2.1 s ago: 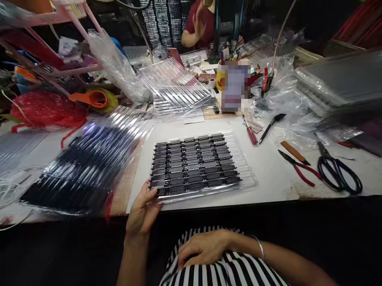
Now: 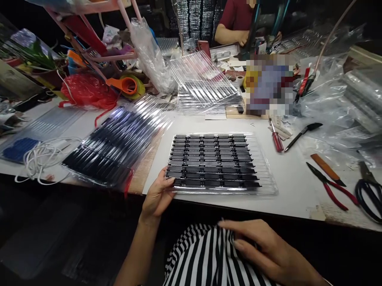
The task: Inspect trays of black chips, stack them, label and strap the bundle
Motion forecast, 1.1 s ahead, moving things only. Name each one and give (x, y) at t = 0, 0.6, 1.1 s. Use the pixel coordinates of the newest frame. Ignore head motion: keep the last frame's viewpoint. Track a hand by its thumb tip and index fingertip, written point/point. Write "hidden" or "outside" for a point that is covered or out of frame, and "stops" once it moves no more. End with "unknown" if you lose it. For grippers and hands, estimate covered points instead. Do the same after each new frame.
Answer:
right hand: (237, 242)/(221, 222) (264, 202)/(256, 182) (282, 189)/(279, 178)

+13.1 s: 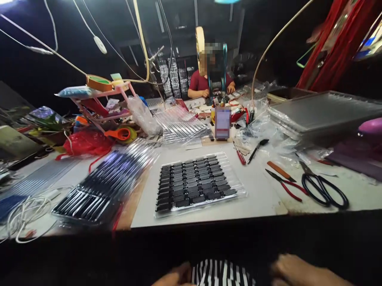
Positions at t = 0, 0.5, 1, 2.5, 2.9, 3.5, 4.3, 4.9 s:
clear plastic tray of black chips: (197, 183) (197, 183) (197, 183) (197, 183) (206, 207) (201, 194) (208, 195) (201, 192)
left hand: (196, 278)/(196, 274) (193, 264)/(191, 278) (189, 262)/(190, 266) (142, 224)/(144, 222) (148, 219)/(153, 213) (153, 200)/(162, 191) (152, 196)/(163, 188) (158, 201)/(158, 188)

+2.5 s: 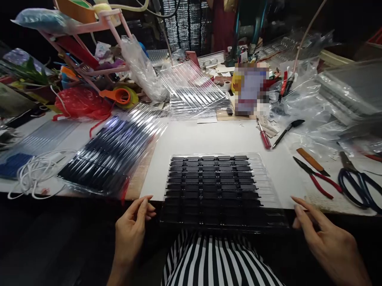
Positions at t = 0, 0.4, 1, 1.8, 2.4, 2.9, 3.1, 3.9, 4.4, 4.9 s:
clear plastic tray of black chips: (218, 189) (218, 188) (213, 173) (221, 176) (212, 172) (216, 171) (219, 171) (213, 166) stops
left hand: (151, 200)/(152, 195) (157, 196)/(162, 190) (161, 175)/(170, 167) (159, 172)/(172, 164) (167, 178)/(166, 163) (170, 178)/(170, 163) (170, 179)/(171, 164) (169, 180)/(168, 163) stops
right hand: (294, 211)/(290, 197) (291, 190)/(271, 184) (277, 163)/(254, 152) (283, 167)/(255, 160) (268, 164)/(255, 154) (280, 168)/(257, 160) (273, 169)/(257, 162) (279, 165)/(257, 158) (269, 167)/(255, 160) (273, 167)/(255, 160)

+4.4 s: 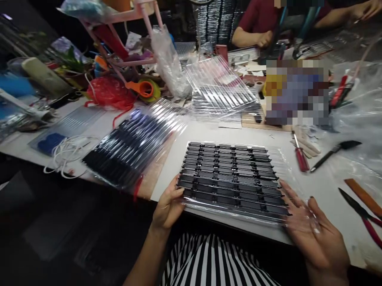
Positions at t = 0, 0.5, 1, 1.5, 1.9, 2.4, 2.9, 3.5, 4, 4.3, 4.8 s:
clear plastic tray of black chips: (235, 180) (232, 179) (230, 173) (228, 173) (227, 168) (229, 169) (228, 167) stops
left hand: (184, 188)/(184, 168) (182, 188)/(182, 168) (182, 185)/(183, 169) (180, 182)/(180, 165) (169, 178)/(175, 166) (170, 179)/(177, 172) (171, 178)/(181, 172) (171, 177)/(179, 170) (169, 178)/(182, 180) (169, 179)/(179, 181) (168, 178)/(181, 178)
right hand: (306, 196)/(285, 182) (315, 201)/(287, 183) (305, 195)/(283, 180) (303, 194)/(284, 180) (295, 192)/(279, 180) (302, 196)/(281, 180) (299, 193)/(275, 182) (300, 193)/(279, 182) (300, 193)/(276, 182) (301, 194)/(276, 184) (307, 197)/(279, 193)

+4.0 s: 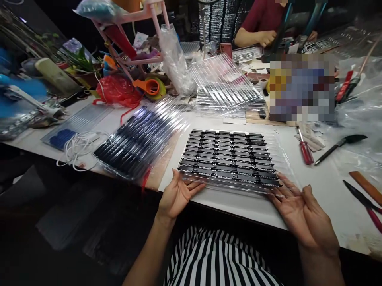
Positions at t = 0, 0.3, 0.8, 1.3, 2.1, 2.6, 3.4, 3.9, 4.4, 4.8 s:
clear plastic tray of black chips: (233, 159) (231, 158) (231, 158) (234, 157) (238, 162) (232, 173) (221, 177) (214, 175) (233, 179) (234, 174)
left hand: (177, 169)/(190, 170) (176, 170)/(187, 171) (175, 169)/(188, 168) (173, 168)/(187, 162) (173, 168)/(189, 167) (173, 174)/(179, 161) (197, 169)/(186, 153) (235, 150)/(231, 132) (178, 183)/(172, 165) (187, 173)/(181, 157)
right hand: (304, 182)/(280, 173) (305, 183)/(280, 174) (311, 186)/(284, 183) (319, 189)/(286, 184) (337, 200)/(292, 191) (273, 235)/(238, 228) (270, 208)/(259, 198) unknown

